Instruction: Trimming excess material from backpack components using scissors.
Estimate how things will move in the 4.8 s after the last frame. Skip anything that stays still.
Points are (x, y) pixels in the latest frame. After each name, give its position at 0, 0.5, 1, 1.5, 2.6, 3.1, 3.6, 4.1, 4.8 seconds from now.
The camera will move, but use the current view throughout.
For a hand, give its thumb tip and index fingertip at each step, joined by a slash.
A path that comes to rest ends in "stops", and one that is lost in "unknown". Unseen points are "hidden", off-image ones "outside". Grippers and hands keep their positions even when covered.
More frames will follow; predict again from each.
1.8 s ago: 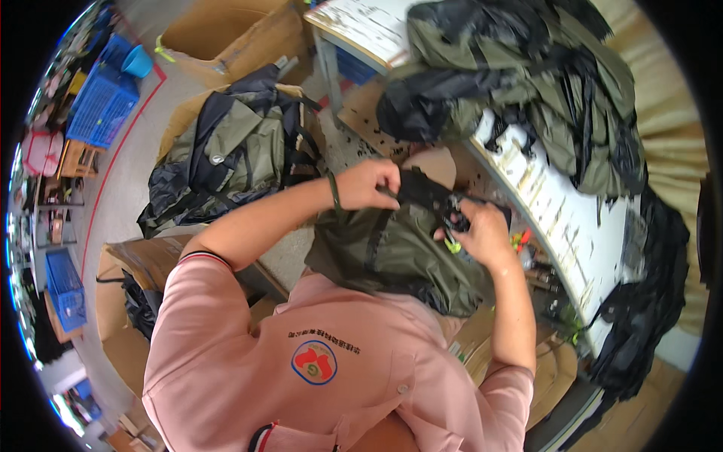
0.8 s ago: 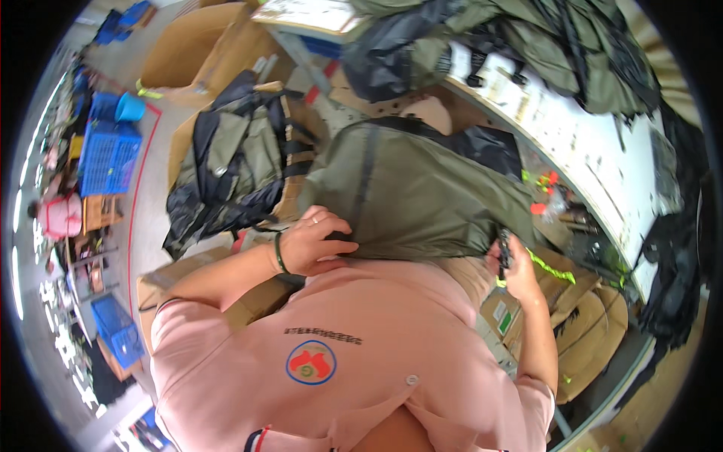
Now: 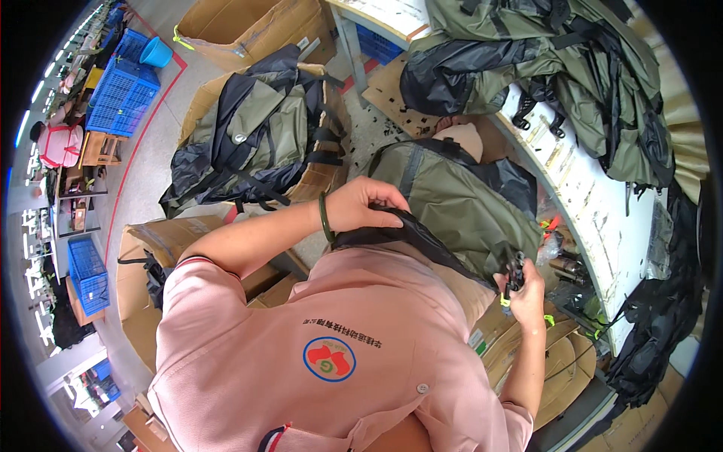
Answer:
black scissors with neon-wrapped handle: (514, 272) (486, 236) (485, 237) (519, 248) (622, 169) (659, 99) (675, 288) (612, 344) (564, 268)
olive and black backpack panel: (454, 212) (455, 201) (455, 200) (462, 213) (238, 128) (265, 115) stops
olive and black backpack panel: hidden hidden hidden hidden (629, 38) (623, 36) (675, 163) (584, 311) (497, 256)
left hand: (398, 228)/(408, 218) (427, 227)/(439, 214) (425, 225)/(438, 214) (411, 211)/(424, 201) (183, 153)/(180, 148) (324, 127)/(329, 114) (585, 80)/(602, 75) (560, 276)/(575, 262) (432, 181)/(430, 154)
right hand: (501, 279)/(516, 276) (491, 255)/(507, 242) (488, 257)/(504, 245) (508, 251)/(523, 249) (607, 158)/(616, 164) (644, 93)/(650, 101) (648, 269)/(663, 255) (578, 344)/(594, 331) (545, 274)/(555, 266)

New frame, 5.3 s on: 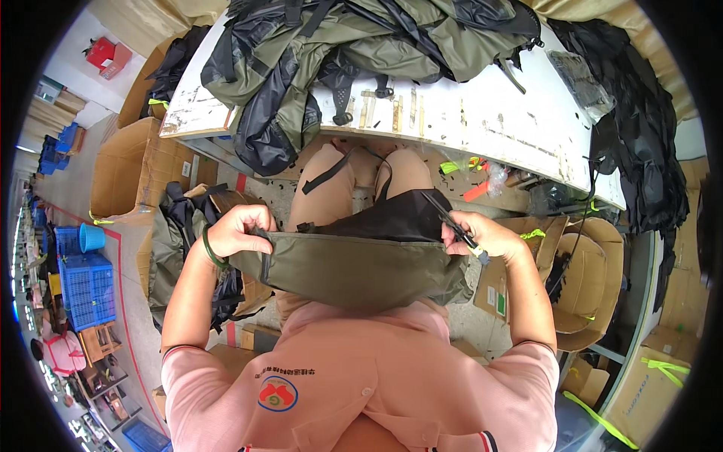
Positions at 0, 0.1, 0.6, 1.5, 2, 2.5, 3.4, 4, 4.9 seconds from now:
black scissors with neon-wrapped handle: (459, 231) (461, 227) (412, 225) (395, 226) (446, 205) (456, 224) (488, 225) (478, 234) (472, 235)
olive and black backpack panel: (359, 262) (361, 264) (356, 270) (343, 279) (330, 252) (360, 202) (346, 210) (360, 222) (337, 224)
left hand: (272, 253)/(259, 235) (270, 254)/(257, 237) (327, 250)/(305, 236) (351, 252)/(327, 237) (327, 200)/(306, 186) (345, 254)/(344, 227) (274, 244)/(282, 240) (273, 261)/(279, 254) (273, 262)/(280, 254)
right hand: (449, 254)/(448, 238) (452, 255)/(452, 239) (420, 240)/(435, 219) (415, 237)/(420, 219) (435, 221)/(448, 209) (441, 239)/(449, 224) (476, 233)/(483, 227) (468, 249)/(476, 238) (462, 251)/(468, 240)

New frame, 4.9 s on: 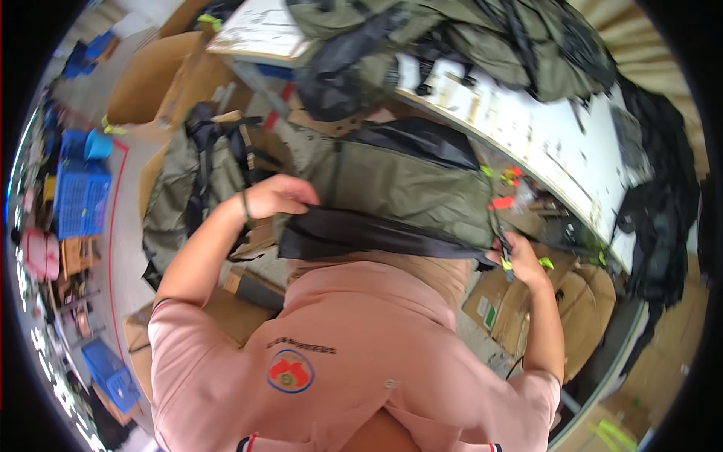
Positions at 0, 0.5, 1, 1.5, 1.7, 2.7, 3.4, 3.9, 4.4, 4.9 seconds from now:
black scissors with neon-wrapped handle: (503, 246) (502, 251) (499, 268) (499, 274) (499, 279) (549, 171) outside (601, 28) (570, 233) (570, 251)
olive and black backpack panel: (390, 194) (408, 183) (409, 186) (408, 189) (407, 189) (387, 205) (178, 178) stops
olive and black backpack panel with straps: hidden hidden hidden hidden hidden outside outside outside (510, 224) (503, 229)
dark grey and olive backpack panel: hidden hidden hidden hidden hidden hidden hidden hidden (495, 115) (505, 75)
left hand: (305, 213)/(315, 207) (455, 260)/(464, 246) (453, 267)/(458, 262) (451, 270)/(456, 267) (451, 271)/(457, 268) (282, 181)/(288, 169) (222, 216)/(218, 200) (316, 126)/(319, 115) (475, 70)/(463, 60) (473, 2)/(476, 2)
right hand: (489, 259)/(498, 250) (486, 270)/(494, 264) (496, 288)/(516, 272) (502, 293)/(519, 278) (501, 295)/(517, 280) (545, 187)/(549, 178) outside (571, 25)/(584, 22) (539, 252)/(547, 239) (538, 265)/(546, 251)

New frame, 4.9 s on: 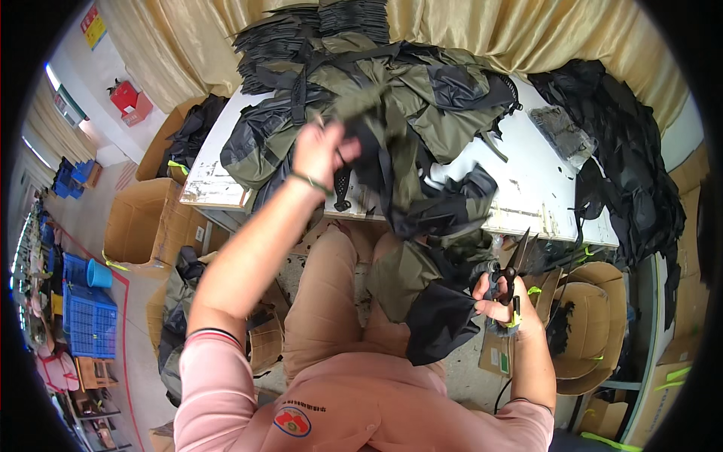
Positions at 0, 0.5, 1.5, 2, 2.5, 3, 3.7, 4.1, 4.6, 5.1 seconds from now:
black scissors with neon-wrapped handle: (506, 282) (484, 280) (472, 262) (468, 263) (518, 327) (419, 262) (470, 234) (409, 256) (453, 250) (424, 249)
olive and black backpack panel with straps: (427, 296) (428, 294) (367, 299) (373, 302) (351, 298) (346, 299) (355, 300) (352, 302) (348, 303) (347, 308)
dark grey and olive backpack panel: (395, 164) (343, 103) (346, 133) stops
left hand: (339, 121)/(344, 118) (316, 55)/(291, 57) (226, 317)/(230, 312) (324, 281)/(321, 269) (239, 325)/(237, 320) (327, 296)/(324, 288) (312, 287)/(305, 283) (316, 290)/(310, 287) (311, 301)/(304, 296) (315, 297)/(312, 293)
right hand: (478, 310)/(482, 294) (456, 312)/(461, 299) (462, 273)/(467, 261) (454, 275)/(462, 268) (500, 347)/(507, 334) (421, 272)/(417, 261) (452, 258)/(459, 247) (414, 267)/(406, 252) (451, 266)/(450, 258) (418, 266)/(431, 250)

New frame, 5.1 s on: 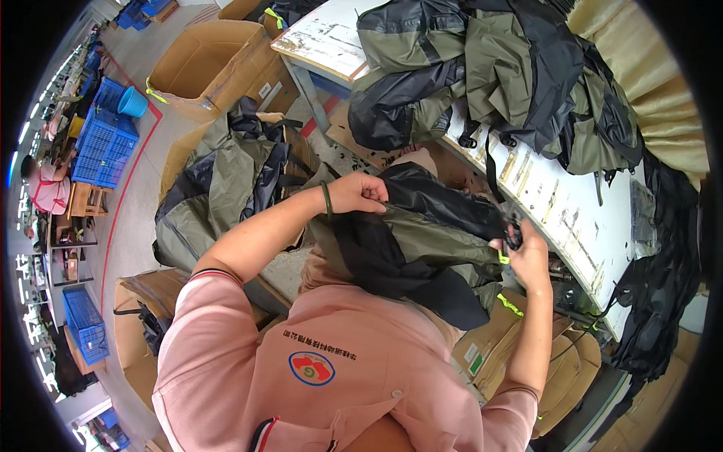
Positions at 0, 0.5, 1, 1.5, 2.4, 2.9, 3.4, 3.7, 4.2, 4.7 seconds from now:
black scissors with neon-wrapped handle: (511, 231) (443, 219) (446, 221) (512, 245) (514, 273) (510, 274) (510, 276) (520, 275) (494, 277) (473, 323)
olive and black backpack panel with straps: (412, 243) (403, 244) (404, 246) (406, 230) (423, 257) (421, 257) (420, 258) (431, 252) (424, 237) (418, 248)
left hand: (383, 213)/(381, 208) (394, 218)/(391, 210) (391, 217)/(391, 210) (343, 178)/(344, 172) (467, 268)/(475, 257) (468, 269)/(475, 259) (468, 269)/(475, 261) (484, 229)/(494, 216) (415, 300)/(426, 285) (412, 298)/(413, 283)
right hand: (497, 242)/(515, 236) (443, 243)/(467, 218) (448, 240)/(470, 222) (495, 255)/(504, 247) (513, 292)/(532, 281) (508, 292)/(526, 281) (508, 293)/(526, 283) (509, 286)/(523, 280) (487, 290)/(494, 279) (466, 337)/(471, 330)

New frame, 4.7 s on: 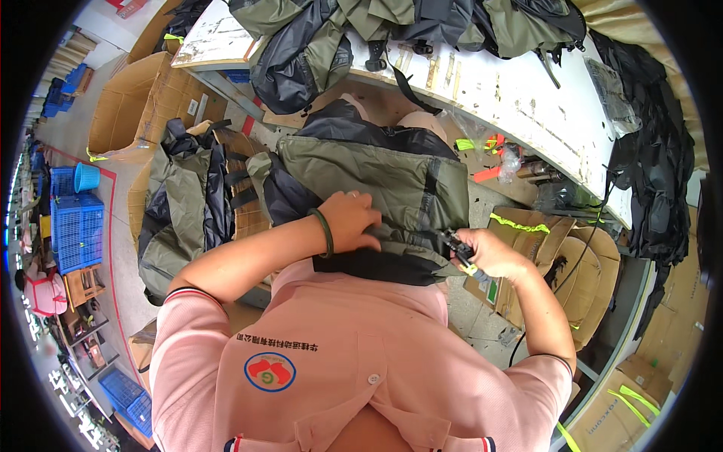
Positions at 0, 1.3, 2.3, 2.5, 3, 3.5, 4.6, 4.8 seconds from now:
black scissors with neon-wrapped handle: (459, 249) (583, 209) (491, 191) (455, 198) (485, 222) (484, 220) (477, 220) (475, 219)
olive and black backpack panel with straps: (367, 190) (365, 141) (368, 154) (368, 159) stops
left hand: (379, 243)/(376, 227) (435, 192)/(437, 177) (424, 202)/(419, 194) (420, 222)/(417, 206) (413, 216)/(424, 202) (415, 214)/(426, 199) unknown
right hand: (456, 266)/(459, 257) (513, 198)/(541, 190) (467, 213)/(475, 194) (437, 224)/(446, 210) (486, 256)/(510, 228) (491, 252)/(508, 229) (482, 248)/(502, 226) (478, 249)/(499, 224)

